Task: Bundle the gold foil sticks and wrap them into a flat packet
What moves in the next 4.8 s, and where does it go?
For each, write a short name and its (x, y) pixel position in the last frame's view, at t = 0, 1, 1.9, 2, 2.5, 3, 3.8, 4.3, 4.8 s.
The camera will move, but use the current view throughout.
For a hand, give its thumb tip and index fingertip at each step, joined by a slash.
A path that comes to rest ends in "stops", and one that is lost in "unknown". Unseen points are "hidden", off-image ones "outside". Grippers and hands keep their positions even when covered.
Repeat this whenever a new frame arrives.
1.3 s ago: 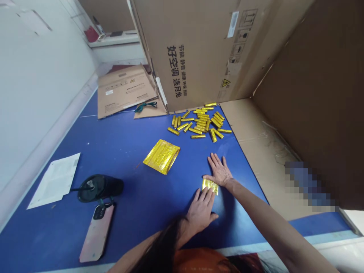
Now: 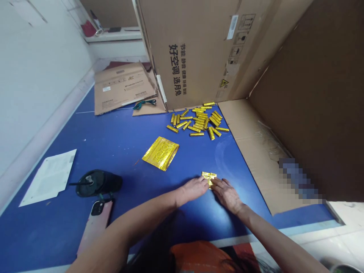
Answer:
left hand: (204, 186)/(208, 187) (203, 183)/(206, 185) (202, 183)/(205, 184) (202, 183)/(205, 182) (200, 184)/(204, 185) (201, 181)/(203, 182) (203, 194)/(206, 191) (210, 203)/(210, 186) (210, 203)/(209, 186)
right hand: (215, 190)/(209, 188) (213, 189)/(210, 186) (215, 183)/(212, 184) (216, 183)/(212, 183) (216, 184)/(212, 184) (217, 184)/(213, 184) (217, 189)/(213, 188) (219, 193)/(214, 185) (211, 200)/(210, 187)

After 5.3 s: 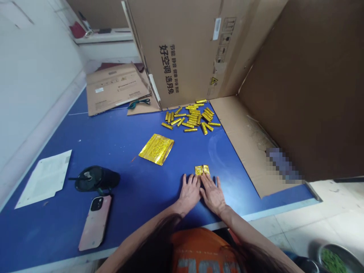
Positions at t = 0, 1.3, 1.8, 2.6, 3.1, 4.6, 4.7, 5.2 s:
left hand: (201, 189)/(201, 177) (198, 179)/(201, 177) (198, 178)/(204, 171) (198, 179)/(201, 177) (199, 178)/(202, 176) (196, 168)/(198, 168) stops
right hand: (203, 188)/(200, 176) (209, 176)/(202, 172) (207, 177)/(201, 173) (206, 174)/(204, 175) (206, 177)/(203, 175) (205, 170)/(206, 171) (205, 170)/(206, 172) (204, 175)/(205, 178)

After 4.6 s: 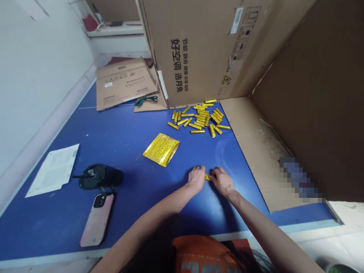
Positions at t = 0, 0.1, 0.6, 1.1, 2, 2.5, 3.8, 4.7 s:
left hand: (202, 173)/(204, 173) (202, 173)/(204, 172) (202, 175)/(203, 175) (203, 171)/(202, 169) (204, 171)/(203, 174) (209, 174)/(206, 179) (202, 173)/(203, 174) (201, 170)/(203, 171)
right hand: (211, 176)/(212, 177) (210, 176)/(212, 177) (209, 181)/(210, 184) (210, 178)/(209, 181) (210, 180)/(212, 189) (208, 181)/(210, 191) (211, 174)/(210, 178) (205, 174)/(204, 177)

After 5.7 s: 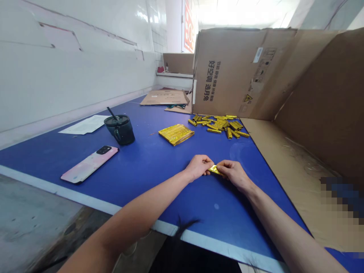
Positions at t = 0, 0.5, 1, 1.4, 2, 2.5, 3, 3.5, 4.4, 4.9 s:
small gold foil sheet: (214, 170) (213, 168) (216, 168) (217, 168) (212, 163) (208, 158) (210, 157) (210, 162) (213, 162) (213, 162)
left hand: (212, 165)/(214, 166) (211, 164)/(212, 165) (212, 164)/(214, 165) (215, 169)/(218, 164) (208, 159)/(210, 159) (205, 154)/(207, 153) (212, 173)/(211, 159) (210, 163)/(210, 161) (215, 176)/(212, 164) (213, 179)/(210, 166)
right hand: (217, 167)/(217, 171) (218, 167)/(217, 170) (219, 166)/(219, 170) (220, 166)/(220, 170) (218, 161)/(215, 164) (209, 173)/(209, 161) (211, 175)/(210, 160) (217, 173)/(211, 163) (215, 176)/(212, 162) (219, 175)/(217, 162)

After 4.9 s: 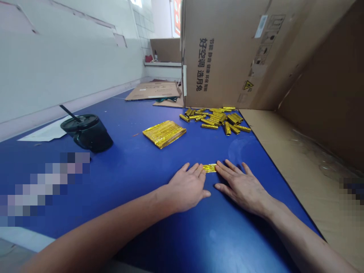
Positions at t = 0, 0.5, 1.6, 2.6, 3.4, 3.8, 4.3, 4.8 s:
right hand: (216, 184)/(213, 167) (208, 192)/(207, 170) (214, 187)/(211, 168) (216, 179)/(211, 169) (218, 171)/(218, 178) (216, 176)/(214, 164) (219, 170)/(213, 169) (223, 166)/(219, 165)

